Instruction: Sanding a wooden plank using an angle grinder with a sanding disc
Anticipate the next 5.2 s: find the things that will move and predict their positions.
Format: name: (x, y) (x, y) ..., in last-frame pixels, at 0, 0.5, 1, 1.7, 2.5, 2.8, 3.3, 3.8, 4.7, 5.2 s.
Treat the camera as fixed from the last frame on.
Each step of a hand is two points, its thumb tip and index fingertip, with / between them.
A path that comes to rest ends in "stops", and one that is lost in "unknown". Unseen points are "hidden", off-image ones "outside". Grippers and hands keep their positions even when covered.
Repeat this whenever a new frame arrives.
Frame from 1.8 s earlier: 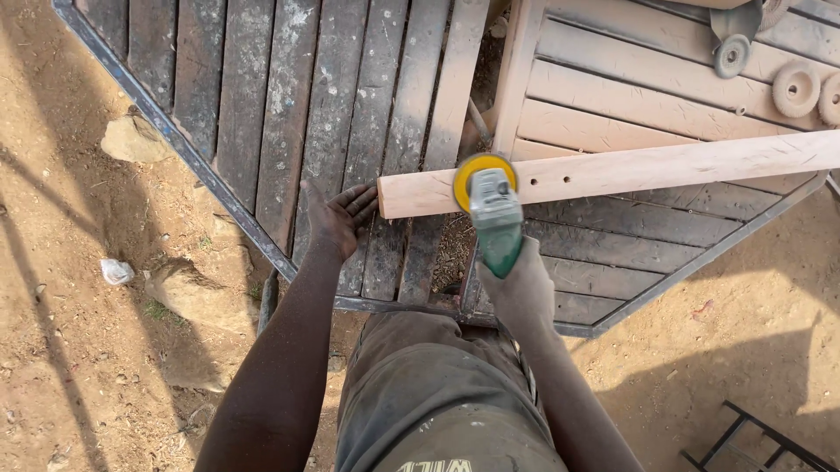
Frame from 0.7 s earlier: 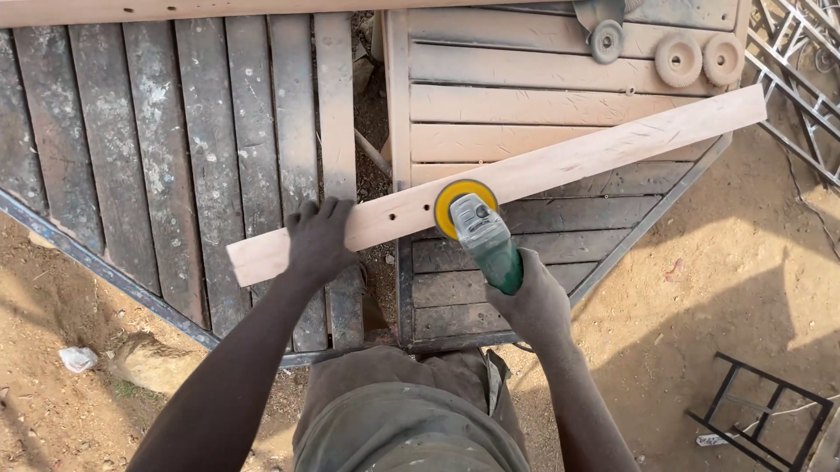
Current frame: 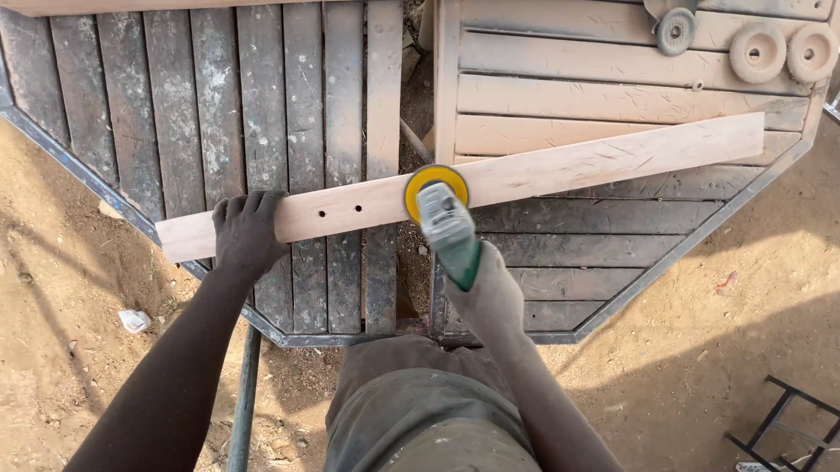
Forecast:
green angle grinder with yellow disc: (453, 240) (612, 225) (522, 229) (650, 198) (837, 162) (742, 189) (826, 191) (720, 191) (520, 295) (461, 307)
pale wooden plank with drilled holes: (472, 184) (465, 186) (454, 187) (462, 186) (469, 188) (463, 190) (464, 190) (474, 170) stops
left hand: (283, 245)/(280, 194) (288, 248)/(282, 193) (373, 238)/(346, 174) (380, 209)/(380, 178) (375, 212)/(370, 177) (375, 208)/(370, 179) (370, 218)/(366, 181) (621, 281)/(606, 204) (526, 397)/(505, 349) (478, 404)/(475, 358)
right hand: (447, 280)/(478, 249) (582, 251)/(620, 246) (520, 277)/(548, 246) (622, 230)/(659, 220) (798, 176)/(829, 189) (718, 220)/(752, 213) (795, 215)/(822, 218) (696, 197)/(696, 202) (488, 344)/(532, 310) (430, 359)/(493, 319)

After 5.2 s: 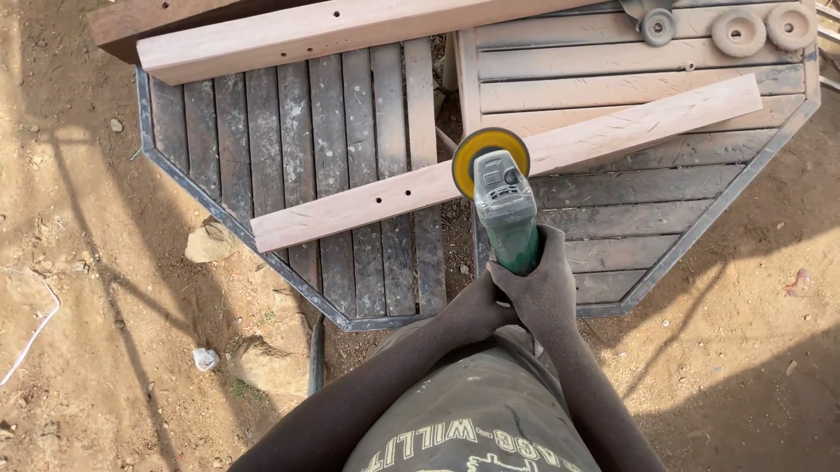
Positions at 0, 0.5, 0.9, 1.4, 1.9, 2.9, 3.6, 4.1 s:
green angle grinder with yellow disc: (508, 223) (491, 222) (474, 231) (472, 233) (484, 240) (497, 225) (514, 174) (548, 185)
left hand: (534, 311)/(526, 279) (528, 303)/(523, 273) (517, 311)/(520, 296) (520, 307)/(520, 289) (524, 315)/(524, 294) (528, 314)/(523, 288) (474, 213)/(508, 249) (547, 279)/(509, 254)
right hand: (487, 259)/(535, 228) (475, 260)/(515, 230) (466, 275)/(498, 242) (465, 275)/(496, 244) (476, 283)/(508, 253) (483, 269)/(517, 234) (474, 206)/(503, 195) (564, 201)/(510, 192)

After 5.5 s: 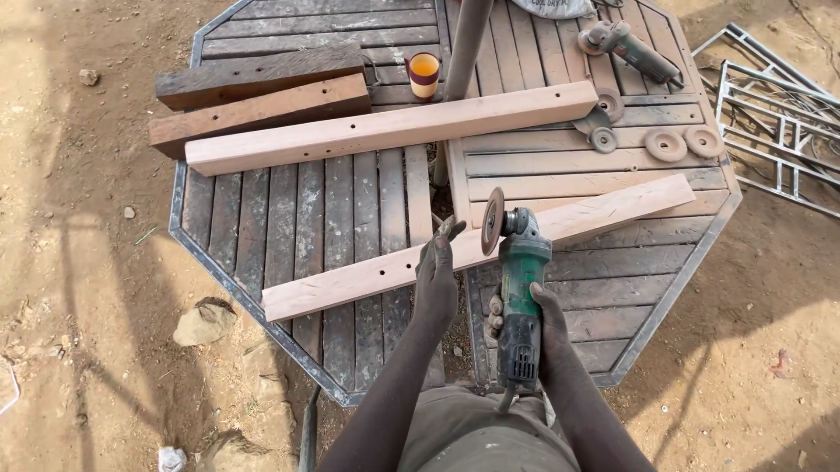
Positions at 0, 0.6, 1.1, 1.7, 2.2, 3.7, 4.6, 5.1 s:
green angle grinder with yellow disc: (522, 282) (514, 285) (506, 285) (508, 287) (508, 288) (485, 268) stops
left hand: (442, 232)/(456, 215) (459, 239)/(468, 217) (457, 247)/(468, 225) (474, 253)/(475, 227) (475, 253)/(475, 227) (426, 234)/(425, 234) (467, 272)/(460, 259) (423, 227)/(426, 219)
right hand: (531, 288)/(496, 290) (521, 291)/(491, 296) (510, 289)/(487, 297) (511, 294)/(486, 299) (511, 296)/(486, 300) (471, 318)/(491, 288) (475, 314)/(495, 281) (481, 317)/(502, 278)

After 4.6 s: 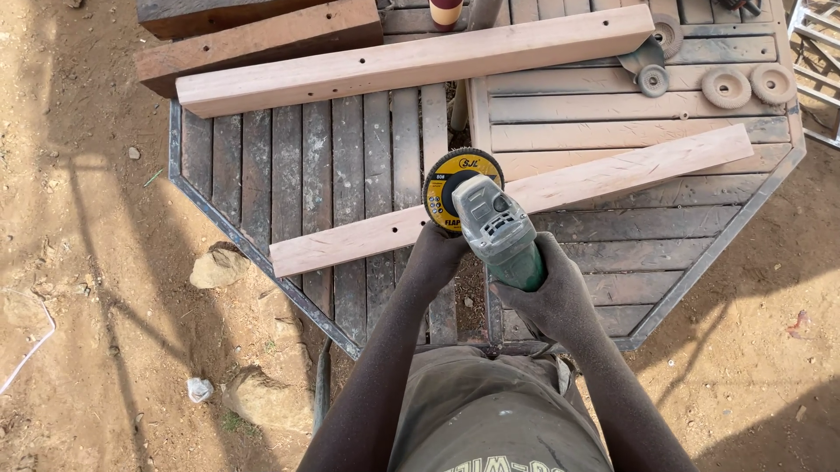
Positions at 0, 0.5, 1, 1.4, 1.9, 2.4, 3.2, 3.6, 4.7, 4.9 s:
green angle grinder with yellow disc: (501, 243) (508, 240) (518, 236) (520, 238) (496, 245) (506, 228) (622, 279) (633, 274) (625, 231) (605, 240)
pale wooden plank with drilled holes: (528, 194) (528, 194) (528, 194) (528, 194) (528, 194) (528, 194) (515, 187) (540, 213) (614, 169) (614, 169)
left hand: (488, 237)/(481, 222) (441, 186)/(444, 176) (457, 208)/(457, 208) (472, 219)/(467, 218) (488, 230)/(485, 226) (473, 224)/(467, 213) (455, 236)/(442, 204) (442, 285)/(429, 244) (605, 305)/(579, 274) (588, 317)/(564, 285)
right hand: (495, 286)/(519, 250) (502, 289)/(527, 247) (508, 283)/(535, 248) (509, 285)/(539, 247) (491, 288)/(518, 243) (494, 281)/(518, 253) (631, 275)/(606, 276) (644, 271)/(609, 269) (627, 236)/(594, 235) (611, 239)/(576, 239)

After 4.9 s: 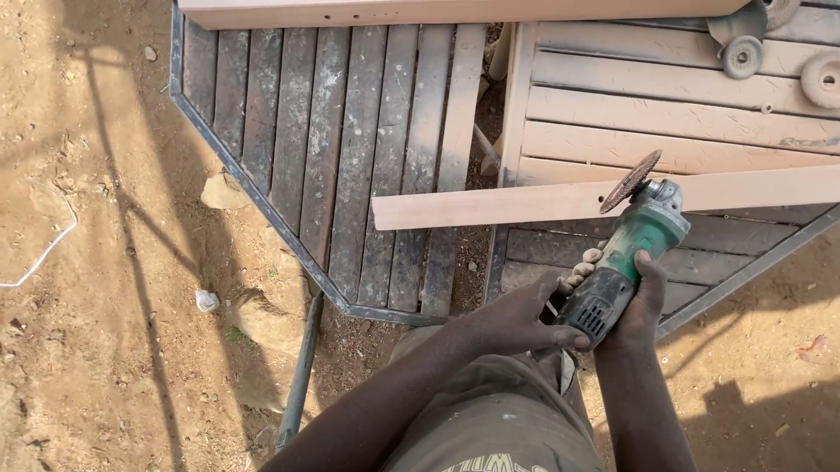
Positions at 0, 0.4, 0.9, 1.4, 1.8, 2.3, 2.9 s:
green angle grinder with yellow disc: (630, 256) (593, 236) (583, 253) (417, 231) (587, 241) (418, 227) (721, 249)
pale wooden plank with drilled holes: (689, 191) (689, 191) (607, 201) (591, 196) (611, 186) (597, 188) (652, 180)
left hand: (587, 343)/(570, 297) (553, 347)/(538, 291) (349, 219)/(376, 216) (326, 219)/(380, 215) (325, 223)/(379, 218) (311, 248)/(358, 226) (492, 217)/(467, 178)
right hand: (637, 254)/(598, 243) (590, 242)/(570, 239) (552, 262)/(594, 261) (414, 263)/(442, 233) (556, 247)/(600, 254) (417, 262)/(445, 235) (693, 253)/(724, 266)

